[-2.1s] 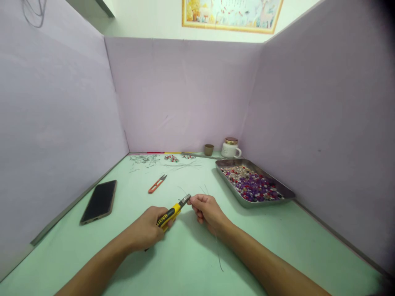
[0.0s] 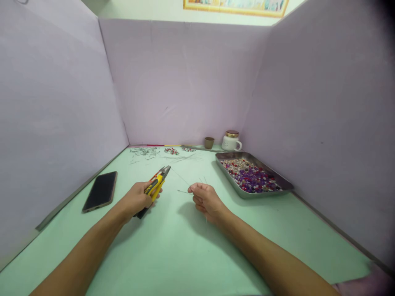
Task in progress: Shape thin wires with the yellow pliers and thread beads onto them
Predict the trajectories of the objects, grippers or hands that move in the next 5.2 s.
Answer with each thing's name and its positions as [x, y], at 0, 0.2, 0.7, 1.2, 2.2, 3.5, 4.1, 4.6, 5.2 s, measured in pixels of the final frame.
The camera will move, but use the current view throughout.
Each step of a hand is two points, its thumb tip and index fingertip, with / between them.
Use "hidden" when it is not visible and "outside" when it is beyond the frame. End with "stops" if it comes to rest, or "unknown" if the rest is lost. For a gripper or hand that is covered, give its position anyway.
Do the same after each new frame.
yellow and black pliers: [155, 186] [155, 186] [115, 172] [159, 190] [175, 204] [169, 202] [165, 196] [167, 202] [166, 202]
thin wire: [188, 188] [186, 189] [190, 191] [192, 192] [193, 179] [190, 189] [190, 191] [188, 192] [191, 189]
left hand: [152, 206]/[163, 195] [149, 204]/[161, 192] [126, 185]/[127, 174] [156, 209]/[158, 199] [166, 226]/[178, 214] [155, 221]/[169, 213] [156, 213]/[166, 207] [154, 219]/[166, 213] [151, 219]/[160, 211]
right hand: [190, 188]/[191, 192] [189, 188]/[190, 191] [192, 186]/[193, 191] [197, 178]/[196, 179] [194, 182]/[193, 179] [190, 186]/[194, 192] [190, 187]/[194, 191] [189, 189]/[189, 194] [195, 185]/[193, 188]

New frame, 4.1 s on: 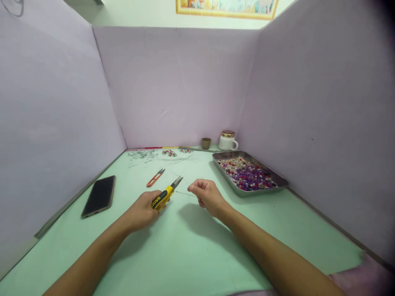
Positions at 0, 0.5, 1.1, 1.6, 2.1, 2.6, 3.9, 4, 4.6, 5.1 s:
yellow and black pliers: [164, 197] [166, 203] [165, 203] [167, 203] [143, 185] [165, 202] [153, 192] [128, 180] [168, 205] [143, 190]
left hand: [155, 215]/[165, 209] [154, 220]/[165, 214] [150, 221]/[159, 213] [156, 222]/[165, 216] [139, 204]/[143, 193] [157, 221]/[170, 210] [144, 205]/[153, 194] [133, 196]/[138, 186] [156, 227]/[163, 216] [143, 206]/[153, 194]

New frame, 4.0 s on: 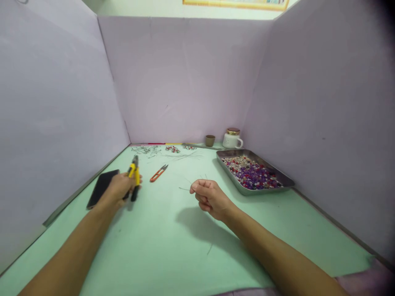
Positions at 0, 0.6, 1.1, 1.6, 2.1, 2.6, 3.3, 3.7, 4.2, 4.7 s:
yellow and black pliers: [133, 174] [173, 200] [148, 184] [170, 200] [171, 201] [162, 192] [159, 192] [139, 198] stops
left hand: [138, 191]/[143, 181] [161, 222]/[168, 211] [148, 200]/[157, 189] [158, 222]/[165, 211] [160, 223]/[169, 215] [156, 207]/[167, 200] [161, 199]/[157, 199] [166, 187]/[166, 187] [185, 176]/[182, 178] [184, 183]/[182, 185]
right hand: [192, 187]/[195, 192] [194, 183]/[193, 188] [194, 185]/[193, 190] [194, 183]/[195, 190] [193, 184]/[194, 191] [192, 185]/[195, 191] [199, 176]/[194, 181] [192, 188]/[188, 183] [188, 173]/[189, 171] [193, 168]/[192, 169]

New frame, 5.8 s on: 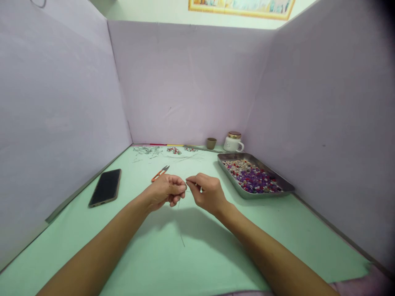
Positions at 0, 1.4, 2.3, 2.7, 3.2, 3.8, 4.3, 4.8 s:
left hand: [188, 188]/[183, 191] [180, 179]/[179, 180] [172, 180]/[173, 180] [167, 178]/[172, 182] [170, 174]/[171, 174] [176, 174]/[171, 178] [174, 173]/[169, 179] [184, 182]/[181, 188]
right hand: [190, 183]/[186, 184] [182, 194]/[177, 198] [182, 203]/[180, 206] [182, 205]/[180, 208] [184, 200]/[183, 203] [182, 203]/[180, 205] [185, 202]/[182, 206] [183, 187]/[180, 195]

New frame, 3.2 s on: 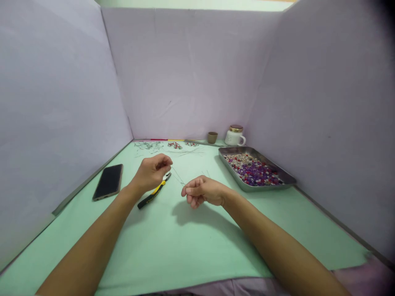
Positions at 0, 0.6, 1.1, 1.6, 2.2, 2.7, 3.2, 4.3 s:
thin wire: [181, 180] [179, 181] [179, 181] [183, 181] [182, 177] [181, 176] [186, 179] [201, 180]
left hand: [170, 167]/[171, 167] [176, 168]/[171, 172] [174, 167]/[169, 173] [184, 175]/[182, 181] [178, 169]/[178, 171] [177, 171]/[177, 173] [188, 178]/[185, 181] [153, 196]/[155, 192]
right hand: [184, 193]/[183, 196] [183, 195]/[181, 197] [185, 195]/[183, 198] [183, 180]/[180, 188] [186, 180]/[186, 187] [186, 179]/[184, 186] [186, 176]/[184, 175] [199, 166]/[201, 168]

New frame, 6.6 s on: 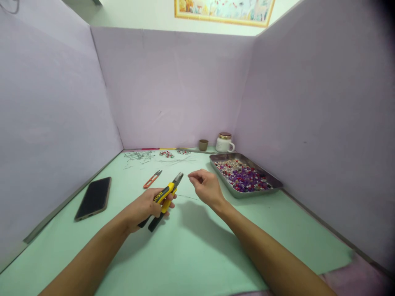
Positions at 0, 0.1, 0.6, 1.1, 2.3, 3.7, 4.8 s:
yellow and black pliers: [165, 197] [165, 196] [166, 198] [164, 195] [148, 195] hidden hidden
thin wire: [188, 177] [188, 177] [187, 178] [187, 178] [187, 180] [168, 194] [170, 194]
left hand: [161, 215]/[173, 202] [159, 214]/[172, 200] [162, 216]/[174, 203] [163, 211]/[170, 201] [151, 197]/[147, 198] [165, 187]/[164, 190] [166, 186]/[165, 190]
right hand: [192, 178]/[187, 178] [192, 178]/[187, 178] [192, 179]/[186, 179] [192, 179]/[187, 179] [188, 179]/[190, 180] [172, 204]/[166, 210] [170, 203]/[168, 208]

